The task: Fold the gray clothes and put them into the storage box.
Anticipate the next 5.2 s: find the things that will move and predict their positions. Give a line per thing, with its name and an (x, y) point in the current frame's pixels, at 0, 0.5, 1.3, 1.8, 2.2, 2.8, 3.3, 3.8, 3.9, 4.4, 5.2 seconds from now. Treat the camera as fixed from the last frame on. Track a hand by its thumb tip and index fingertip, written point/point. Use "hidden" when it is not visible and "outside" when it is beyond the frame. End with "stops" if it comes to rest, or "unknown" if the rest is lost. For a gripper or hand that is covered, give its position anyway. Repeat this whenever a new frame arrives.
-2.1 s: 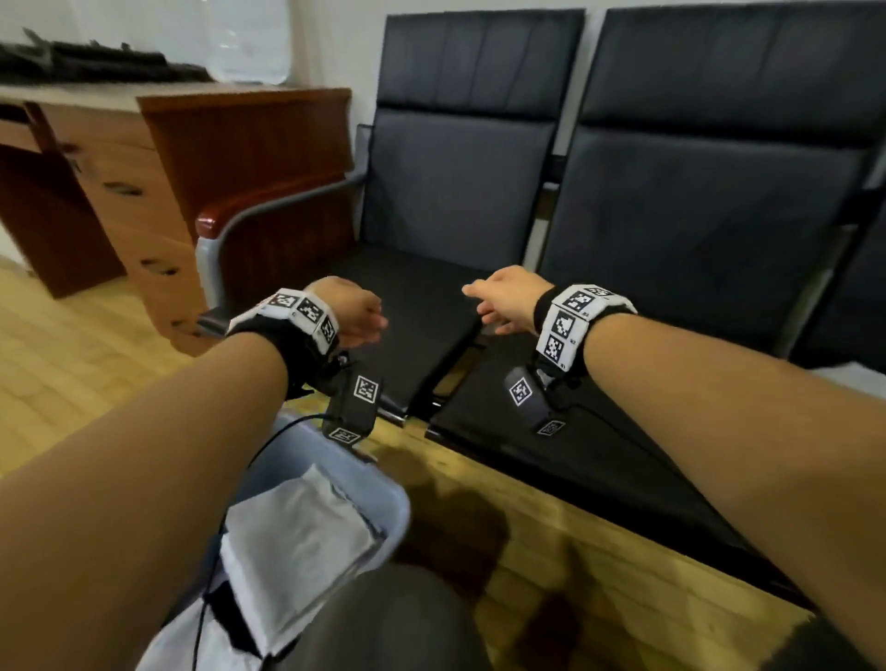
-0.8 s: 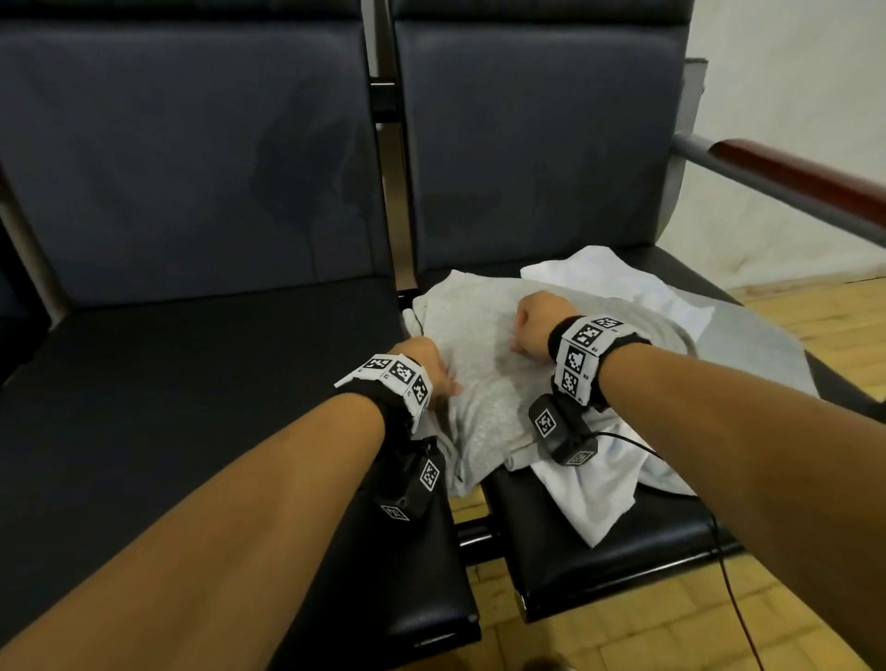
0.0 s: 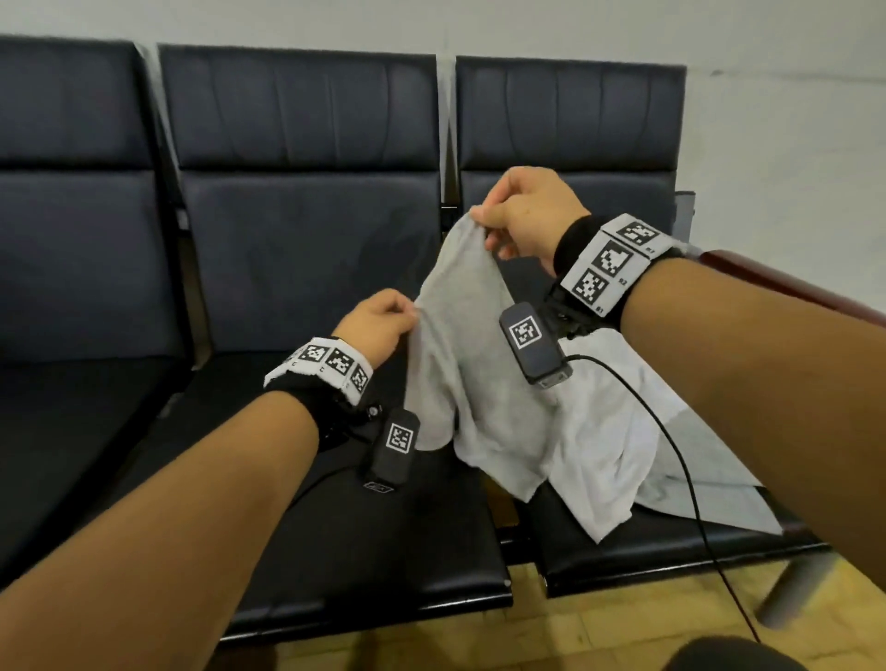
gray tank top: (473, 367) (222, 457) (226, 501) (251, 503) (263, 475) (264, 470) (317, 461) (332, 311) (301, 255) (252, 286) (321, 471)
left hand: (422, 318)/(418, 323) (254, 258)/(247, 270) (223, 373)/(214, 363) (226, 411)/(240, 409) (241, 427)/(230, 433) (223, 399)/(216, 407) (173, 435)/(202, 424) (196, 227)/(216, 207) (183, 158)/(195, 131) (128, 269)/(130, 290) (201, 422)/(199, 426)
right hand: (478, 213)/(490, 211) (296, 331)/(329, 357) (220, 434)/(266, 426) (293, 428)/(289, 419) (326, 388)/(316, 398) (367, 388)/(373, 404) (410, 387)/(415, 406) (407, 202)/(394, 212) (406, 118)/(392, 132) (369, 261)/(393, 274) (406, 379)/(422, 376)

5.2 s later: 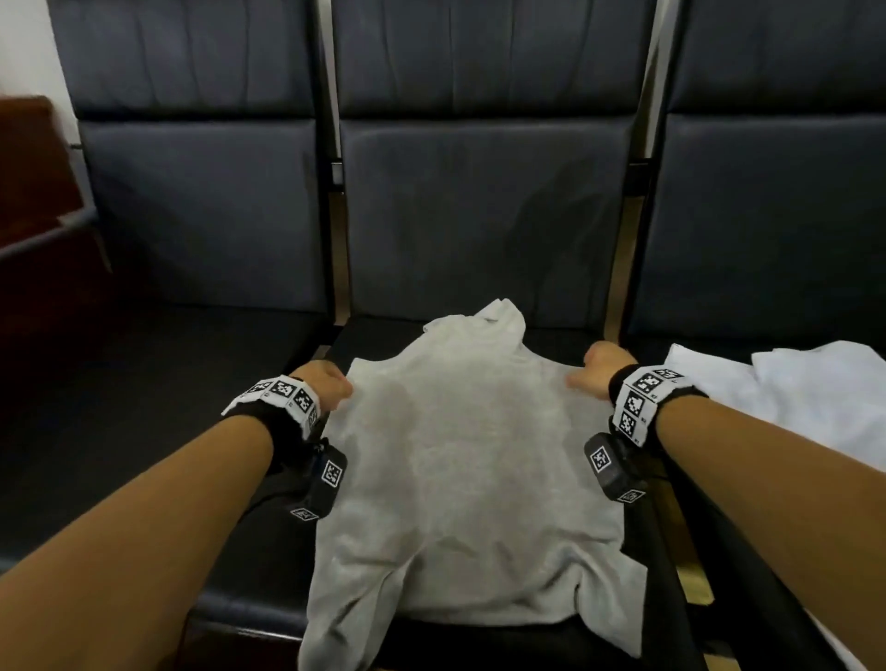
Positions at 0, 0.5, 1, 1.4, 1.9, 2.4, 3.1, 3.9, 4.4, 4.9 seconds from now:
gray tank top: (468, 477) (469, 474) (454, 428) (433, 332) (463, 365) (456, 298) (441, 452) (455, 489) (455, 489) (457, 479)
left hand: (346, 394)/(343, 397) (368, 367)/(347, 358) (300, 285)/(303, 284) (225, 114)/(223, 102) (257, 215)/(238, 220) (317, 90)/(328, 103) (289, 497)/(285, 487) (379, 608)/(348, 479) (429, 405)/(404, 369) (385, 347)/(381, 327)
right hand: (564, 380)/(584, 378) (564, 376)/(580, 370) (599, 292)/(600, 293) (714, 121)/(691, 88) (691, 188)/(716, 192) (576, 89)/(586, 85) (635, 493)/(631, 502) (506, 555)/(564, 511) (500, 389)/(517, 362) (536, 351)/(545, 333)

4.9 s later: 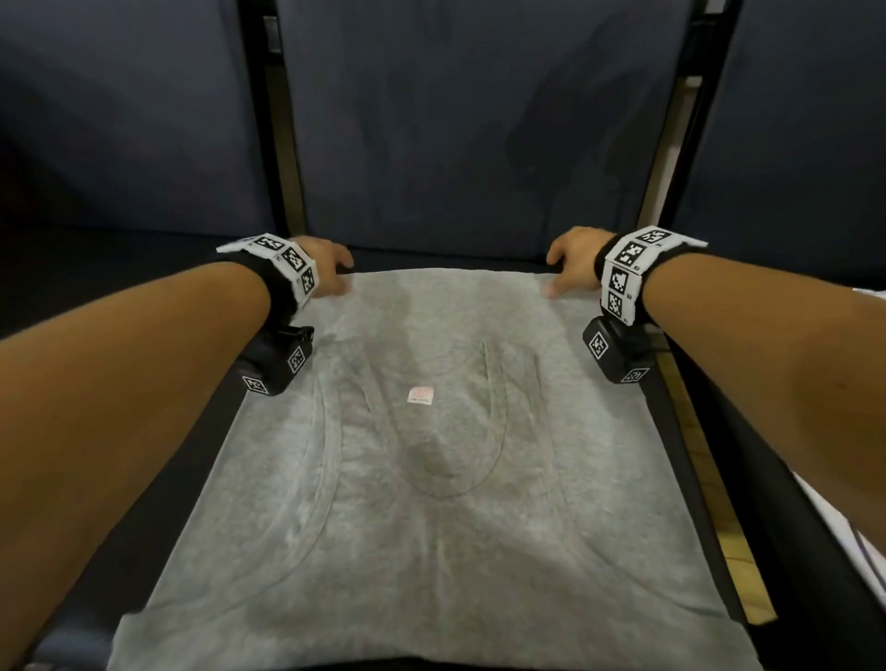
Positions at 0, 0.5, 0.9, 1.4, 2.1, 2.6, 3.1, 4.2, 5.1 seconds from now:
gray tank top: (440, 463) (435, 451) (432, 387) (415, 575) (405, 574) (404, 505) (316, 610) (464, 511) (260, 545)
left hand: (347, 285)/(342, 259) (338, 276)/(314, 261) (299, 219)/(279, 203) (221, 478)/(203, 465) (262, 519)/(242, 502) (269, 491)/(220, 464) (280, 390)/(279, 390) (401, 414)/(357, 416) (165, 384)/(209, 356)
right hand: (545, 291)/(556, 268) (553, 274)/(568, 267) (575, 209)/(602, 197) (654, 459)/(661, 454) (568, 493)/(568, 458) (434, 525)/(464, 441) (359, 496)/(375, 493) (556, 421)/(583, 435) (402, 338)/(404, 298)

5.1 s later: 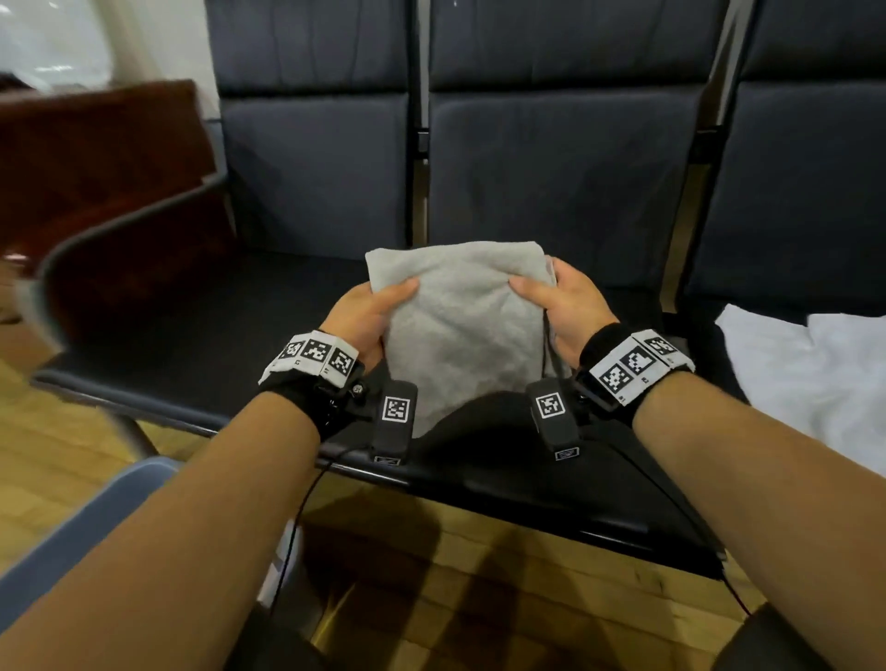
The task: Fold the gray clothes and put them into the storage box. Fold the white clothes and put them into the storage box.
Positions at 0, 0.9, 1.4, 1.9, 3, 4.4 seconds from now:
gray tank top: (464, 329) (6, 631) outside outside hidden hidden
white tank top: (814, 380) (814, 380) (814, 380) (814, 380) (814, 380) (770, 197)
left hand: (419, 288)/(423, 288) outside outside outside (566, 279)/(567, 288) (710, 127)/(696, 134)
right hand: (509, 281)/(509, 270) (76, 544)/(88, 538) outside (79, 544)/(102, 555) (672, 284)/(678, 298) (801, 130)/(836, 124)

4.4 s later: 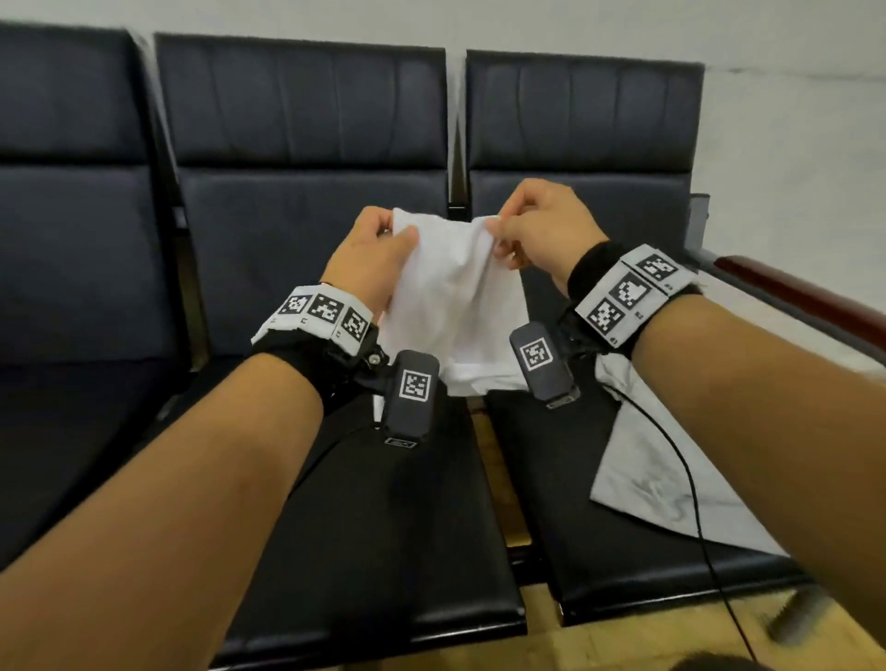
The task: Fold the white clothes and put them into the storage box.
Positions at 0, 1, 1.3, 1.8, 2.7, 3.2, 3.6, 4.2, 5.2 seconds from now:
white tank top: (454, 304) (183, 607) (177, 595) (234, 542) (252, 523) (274, 375) (224, 294) (280, 471) (280, 475)
left hand: (417, 229)/(411, 233) (222, 497)/(237, 483) (219, 502)/(229, 482) (194, 538)/(190, 530) (119, 455)/(133, 458) (153, 274)/(149, 280) (113, 255)/(131, 243) (234, 519)/(207, 517) (177, 537)/(172, 526)
right hand: (491, 227)/(509, 225) (242, 470)/(238, 480) (240, 479)/(265, 462) (333, 390)/(354, 387) (386, 396)/(407, 407) (408, 284)/(403, 278) (437, 251)/(414, 231) (402, 461)/(422, 445) (405, 487)/(418, 479)

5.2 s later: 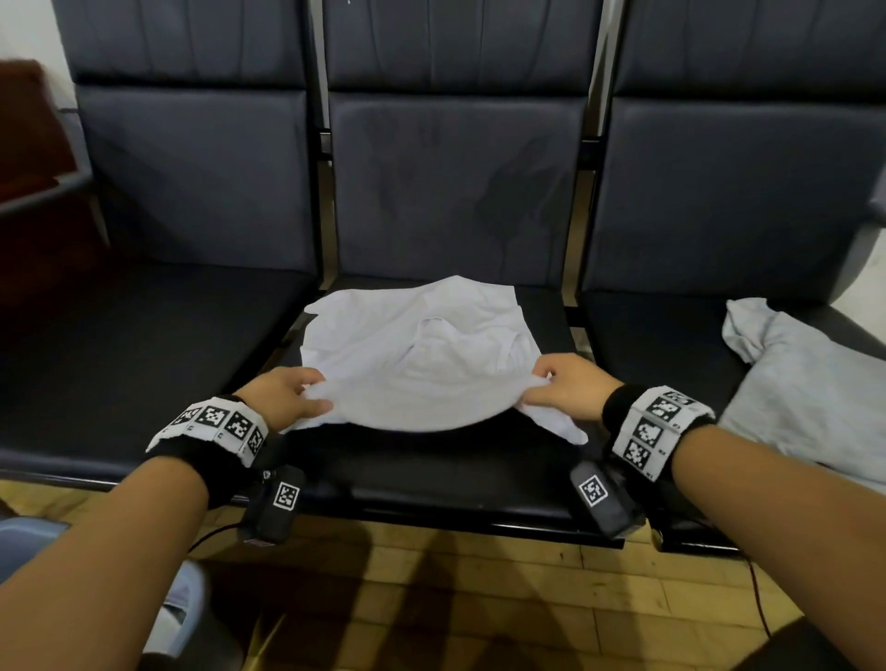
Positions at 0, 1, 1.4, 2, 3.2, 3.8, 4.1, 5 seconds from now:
white tank top: (426, 360) (434, 352) (420, 358) (402, 350) (412, 253) (466, 105) (411, 273) (420, 370)
left hand: (331, 404)/(328, 395) (279, 339)/(278, 322) (268, 364)/(273, 353) (277, 316)/(296, 312) (285, 154)/(278, 141) (315, 49)/(321, 62) (319, 283)/(313, 284) (390, 427)/(353, 357)
right hand: (521, 400)/(533, 395) (564, 312)/(551, 310) (553, 331)/(536, 323) (541, 281)/(534, 278) (588, 170)/(583, 156) (610, 38)/(604, 50) (547, 300)/(546, 301) (463, 407)/(508, 365)

